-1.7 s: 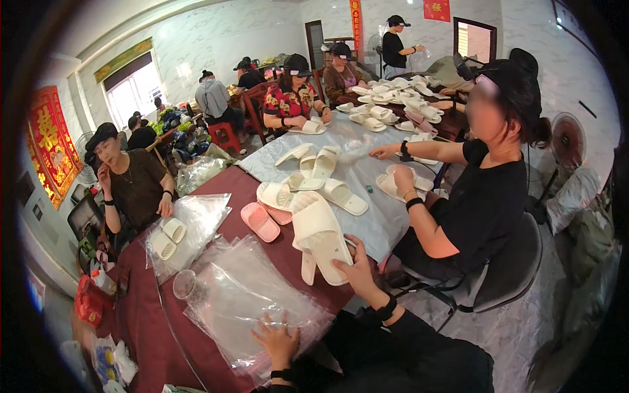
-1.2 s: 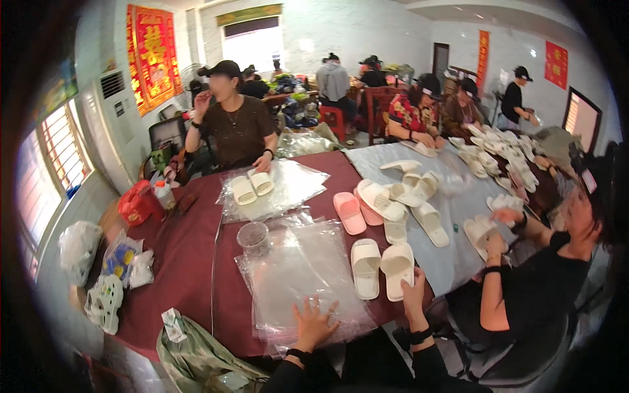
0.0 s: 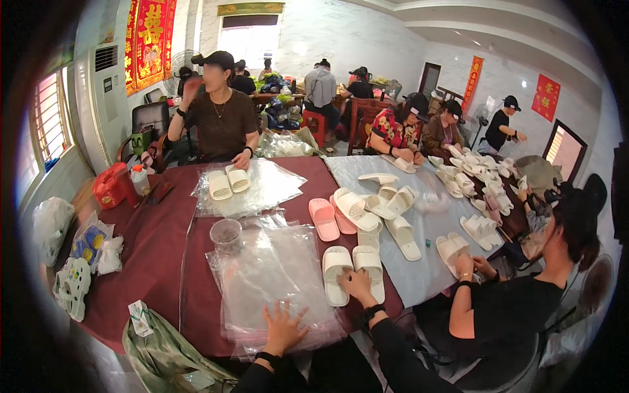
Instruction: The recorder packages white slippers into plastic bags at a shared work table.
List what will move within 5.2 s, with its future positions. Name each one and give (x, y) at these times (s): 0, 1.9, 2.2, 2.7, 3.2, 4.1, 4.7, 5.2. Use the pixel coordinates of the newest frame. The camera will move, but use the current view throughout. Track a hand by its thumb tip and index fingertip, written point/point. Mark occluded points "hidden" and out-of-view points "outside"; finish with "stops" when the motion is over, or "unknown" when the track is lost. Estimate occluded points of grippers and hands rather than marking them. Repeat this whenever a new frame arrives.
white slipper: (370, 271) (275, 320) (304, 301) (330, 296) (342, 298) (315, 334) (322, 334) (322, 335)
white slipper: (337, 275) (258, 352) (272, 321) (295, 307) (309, 309) (305, 365) (319, 364) (318, 364)
left hand: (309, 327)/(307, 308) (285, 348)/(284, 329) (295, 335)/(294, 316) (307, 330)/(303, 310) (280, 332)/(279, 316) (279, 329)/(283, 315) (288, 304)/(282, 301) (290, 314)/(289, 307)
right hand: (340, 278)/(344, 271) (266, 350)/(260, 340) (273, 322)/(276, 315) (301, 306)/(306, 301) (311, 311)/(319, 309) (321, 374)/(307, 357) (336, 376)/(318, 362) (334, 373)/(317, 359)

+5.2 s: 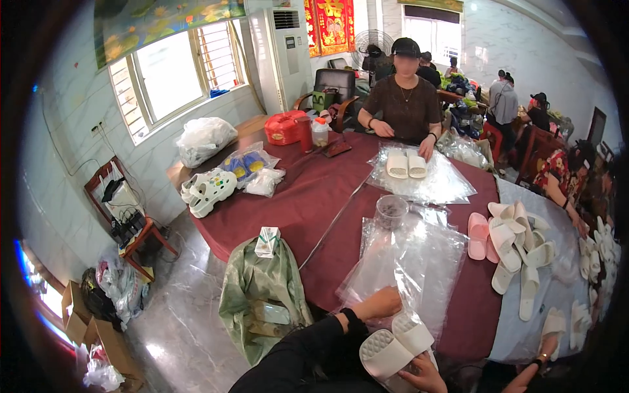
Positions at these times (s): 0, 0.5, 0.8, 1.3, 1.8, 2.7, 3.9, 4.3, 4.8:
white slipper: (416, 337) (418, 340) (425, 340) (427, 342) (451, 342) (440, 339) (432, 331) (431, 335) (430, 336)
white slipper: (389, 360) (390, 363) (393, 362) (397, 367) (419, 351) (408, 356) (401, 347) (401, 356) (400, 365)
clear plastic bag: (408, 280) (409, 269) (412, 270) (413, 276) (411, 276) (417, 275) (423, 275) (422, 275) (427, 271)
left hand: (402, 305)/(405, 298) (406, 310)/(426, 296) (412, 314)/(421, 302) (415, 320)/(430, 306) (412, 312)/(426, 304) (424, 291)/(428, 291) (414, 307)/(421, 300) (413, 302)/(419, 297) (419, 286)/(425, 285)
right hand: (395, 375)/(393, 355) (396, 376)/(399, 353) (398, 376)/(404, 355) (403, 381)/(409, 359) (423, 357)/(430, 352) (414, 365)/(418, 354) (405, 355)/(410, 344) (408, 363)/(411, 349) (413, 371)/(411, 357)

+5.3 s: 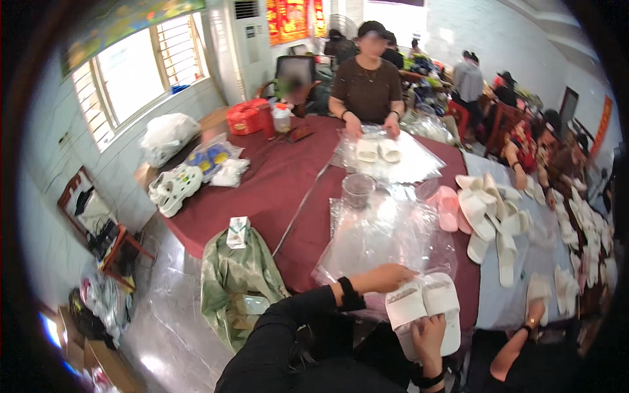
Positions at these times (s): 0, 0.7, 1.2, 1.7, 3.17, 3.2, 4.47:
white slipper: (443, 308) (432, 291) (436, 291) (430, 296) (436, 290) stops
white slipper: (409, 317) (393, 316) (400, 286) (400, 293) (407, 285) (407, 285) (427, 300)
clear plastic bag: (393, 255) (400, 267) (422, 283) (426, 280) (418, 279) (418, 279) (430, 295)
left hand: (408, 282)/(418, 275) (425, 301)/(437, 290) (408, 317)/(426, 297) (390, 299)/(407, 284) (380, 298)/(380, 296) (379, 299)/(380, 296) (433, 288)/(428, 292)
right hand: (411, 326)/(418, 320) (399, 317)/(404, 308) (398, 314)/(405, 304) (399, 306)/(407, 302) (409, 291)/(414, 294) (410, 290)/(415, 293) (431, 315)/(450, 302)

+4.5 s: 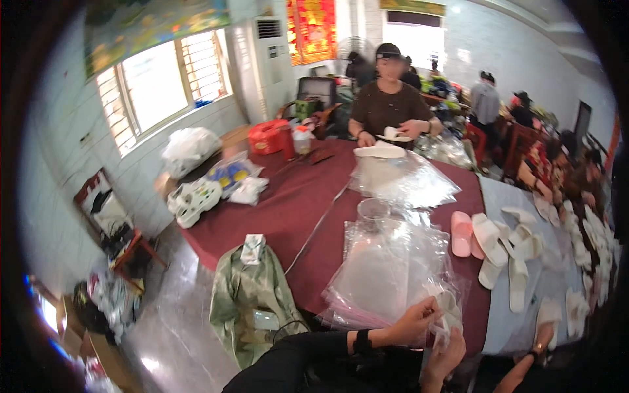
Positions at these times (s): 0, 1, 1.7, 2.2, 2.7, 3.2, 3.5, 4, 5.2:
white slipper: (447, 314) (298, 312) (279, 295) (278, 299) (282, 298) (268, 312) (275, 310) (276, 308) hidden
white slipper: (434, 324) (281, 324) (270, 319) (269, 323) (273, 318) (262, 332) (267, 328) (270, 328) hidden
clear plastic bag: (437, 319) (295, 317) (284, 312) (282, 317) (284, 313) (272, 326) (279, 321) (281, 321) hidden
green woven sack: (253, 305) (253, 305) (253, 305) (253, 305) (253, 305) (240, 297) (241, 299) (235, 307) (264, 301)
left hand: (440, 312)/(435, 315) (274, 312)/(270, 302) (283, 311)/(277, 301) (269, 324)/(262, 315) (269, 336)/(259, 327) (246, 339)/(234, 332) (232, 345)/(219, 335) (207, 341)/(194, 332) (257, 268)/(244, 257)
right hand: (438, 339)/(458, 326) (340, 318)/(334, 301) (335, 295)/(323, 295) (333, 296)/(319, 298) (336, 293)/(322, 296) (315, 299)/(305, 305) (317, 297)/(309, 302) (317, 296)/(308, 300) (324, 319)/(326, 303)

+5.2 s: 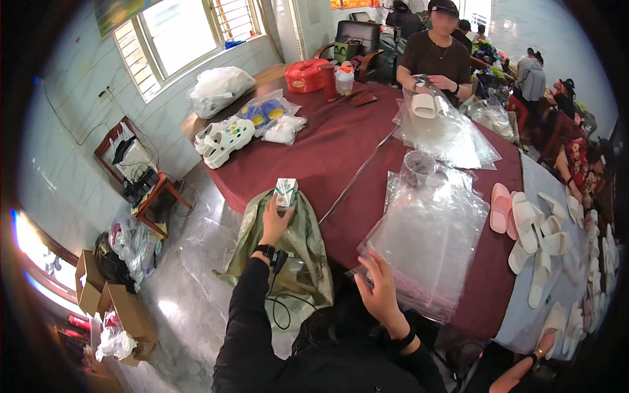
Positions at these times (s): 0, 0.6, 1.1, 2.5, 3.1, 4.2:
left hand: (292, 210)/(280, 196) (305, 202)/(293, 183) (404, 264)/(404, 257) (429, 281)/(437, 265) stops
right hand: (361, 276)/(366, 259) (422, 279)/(441, 264) (406, 280)/(413, 267) (440, 272)/(441, 268) (484, 257)/(495, 251) (500, 262)/(514, 256)

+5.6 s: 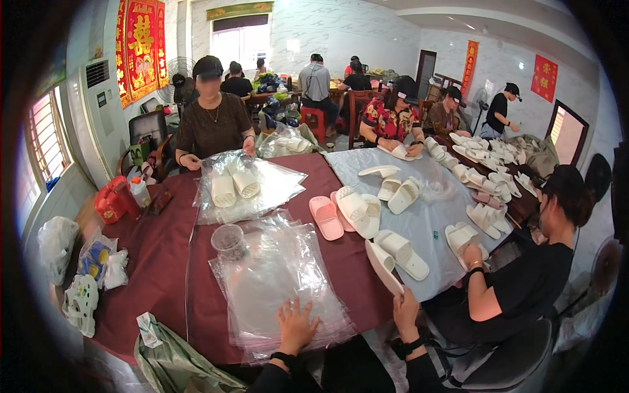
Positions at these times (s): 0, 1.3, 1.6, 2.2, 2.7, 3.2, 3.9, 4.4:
white slipper: (384, 267) (366, 286) (366, 285) (354, 289) (304, 336) (308, 324) (326, 383) (328, 342)
white slipper: (402, 253) (402, 253) (393, 273) (391, 285) (332, 326) (322, 323) (296, 358) (304, 360)
left hand: (316, 318)/(309, 302) (315, 318)/(308, 302) (314, 318)/(307, 302) (316, 317)/(317, 301) (304, 321)/(300, 305) (284, 336)/(279, 321) (278, 309)/(275, 307) (278, 311)/(282, 302)
right hand: (398, 293)/(400, 287) (398, 307)/(397, 297) (373, 296)/(372, 287) (364, 287)/(363, 283) (321, 334)/(308, 322) (317, 323)/(316, 313) (352, 376)/(334, 364) (344, 342)/(338, 333)

